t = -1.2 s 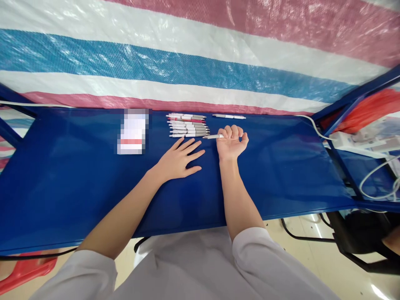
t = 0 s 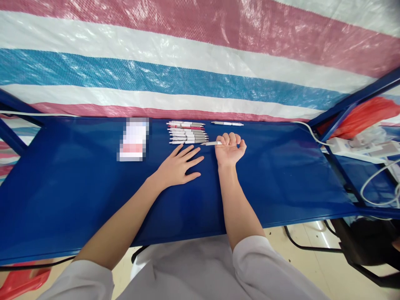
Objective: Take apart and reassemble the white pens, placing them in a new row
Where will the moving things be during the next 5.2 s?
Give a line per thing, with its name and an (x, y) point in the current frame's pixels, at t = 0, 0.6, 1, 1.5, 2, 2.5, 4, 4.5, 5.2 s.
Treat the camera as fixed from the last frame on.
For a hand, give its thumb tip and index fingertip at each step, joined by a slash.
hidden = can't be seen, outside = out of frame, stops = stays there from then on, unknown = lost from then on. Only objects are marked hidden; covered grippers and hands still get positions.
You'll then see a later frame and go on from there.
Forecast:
white pen with grey grip: (219, 143) (219, 143) (219, 143) (220, 143) (219, 143) (221, 143) (208, 144) (199, 148) (226, 131)
left hand: (199, 173)/(204, 158) (199, 174)/(204, 158) (199, 173)/(204, 158) (200, 173)/(204, 158) (200, 174)/(204, 158) (200, 173)/(205, 158) (197, 149)/(198, 148) (197, 152)/(199, 147) (198, 165)/(202, 155)
right hand: (243, 138)/(237, 145) (244, 138)/(238, 145) (242, 138)/(238, 145) (242, 138)/(238, 145) (243, 139)/(237, 146) (247, 139)/(240, 145) (225, 139)/(221, 129) (208, 150)/(199, 147) (226, 133)/(221, 131)

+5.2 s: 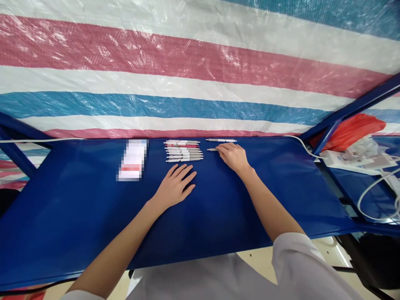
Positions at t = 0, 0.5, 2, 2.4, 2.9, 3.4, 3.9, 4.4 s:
white pen (main barrel): (184, 157) (184, 157) (184, 157) (184, 157) (184, 157) (186, 158) (189, 166) (189, 168)
left hand: (193, 184)/(197, 174) (193, 187)/(197, 175) (186, 186)/(190, 175) (181, 189)/(185, 176) (182, 171)/(185, 163) (182, 166)/(188, 164) (186, 169)/(189, 166) (189, 174)/(190, 168)
right hand: (220, 150)/(216, 149) (219, 145)/(216, 144) (210, 157)/(205, 151) (194, 184)/(189, 176) (194, 184)/(189, 175) (194, 184)/(190, 175) (198, 176)/(195, 169) (195, 159)/(197, 158)

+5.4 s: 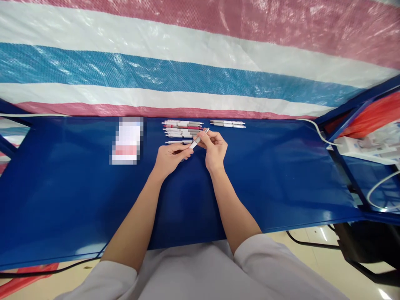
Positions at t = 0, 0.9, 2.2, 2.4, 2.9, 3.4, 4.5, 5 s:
white pen (main barrel): (193, 145) (190, 155) (192, 150) (188, 153) (190, 149) (188, 153) stops
left hand: (192, 151)/(192, 148) (193, 155)/(196, 155) (195, 157)/(195, 153) (193, 155)/(196, 155) (193, 155)/(194, 153) (192, 154)/(194, 150) stops

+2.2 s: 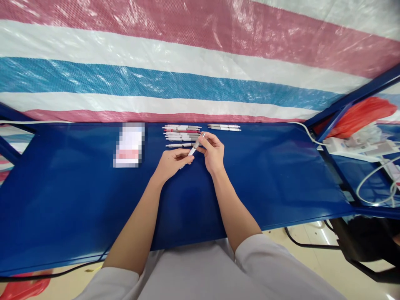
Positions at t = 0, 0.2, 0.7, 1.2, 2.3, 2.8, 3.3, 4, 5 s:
white pen (main barrel): (192, 152) (188, 154) (190, 151) (188, 155) (188, 156) (188, 155) (188, 160) (185, 158) (178, 160)
grey pen grip section: (198, 142) (197, 141) (198, 141) (197, 142) (196, 142) (197, 143) (196, 144) (195, 143) (209, 135)
left hand: (195, 157)/(194, 154) (193, 156)/(196, 156) (193, 156)/(193, 154) (192, 155)/(193, 152) (194, 156)/(194, 152) (192, 153)/(193, 151) (194, 155)/(196, 160) (189, 154)/(192, 157) (185, 152)/(189, 148)
right hand: (200, 137)/(202, 134) (201, 138)/(201, 133) (200, 137)/(203, 134) (200, 137)/(202, 134) (198, 138)/(201, 133) (197, 138)/(200, 134) (198, 139)/(199, 133) (198, 139)/(199, 132) (212, 132)/(212, 126)

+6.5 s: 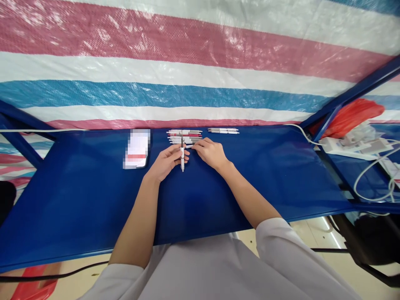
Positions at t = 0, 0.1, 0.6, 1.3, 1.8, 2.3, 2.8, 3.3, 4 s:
thin dark pen refill: (182, 142) (183, 142) (187, 141) (194, 151) (198, 152) (205, 150) (199, 156) stops
left hand: (184, 152)/(187, 146) (184, 152)/(187, 146) (188, 151)/(188, 145) (190, 159)/(192, 154) (195, 159)/(196, 159) (185, 152)/(183, 152) (181, 151)/(181, 148) (180, 151)/(180, 147) (183, 151)/(177, 145)
right hand: (198, 147)/(192, 149) (197, 148)/(192, 149) (200, 142)/(200, 137) (196, 147)/(195, 146) (200, 146)/(199, 143) (213, 139)/(210, 134) (201, 144)/(200, 141) stops

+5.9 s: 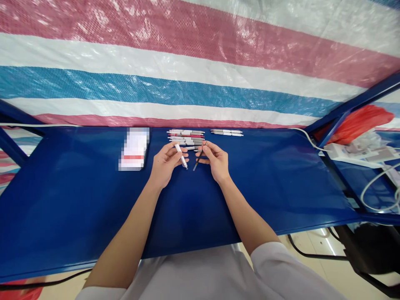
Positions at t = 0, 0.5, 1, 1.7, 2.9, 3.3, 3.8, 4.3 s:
white pen (main barrel): (182, 157) (182, 157) (182, 158) (183, 159) (184, 155) (187, 158) (191, 159) (191, 160)
thin dark pen refill: (199, 157) (200, 156) (200, 158) (201, 158) (203, 155) (208, 141) (202, 148) (198, 152)
left hand: (184, 153)/(180, 144) (185, 154)/(181, 144) (186, 155)/(180, 145) (186, 155)/(182, 146) (189, 157)/(189, 150) (191, 160)/(195, 157) (193, 162)/(196, 156) (194, 163)/(195, 159)
right hand: (204, 146)/(202, 143) (202, 152)/(200, 149) (201, 157)/(198, 153) (207, 147)/(206, 142) (212, 144)/(210, 139) (219, 136)/(216, 130) (208, 143)/(205, 138) (202, 146)/(201, 144)

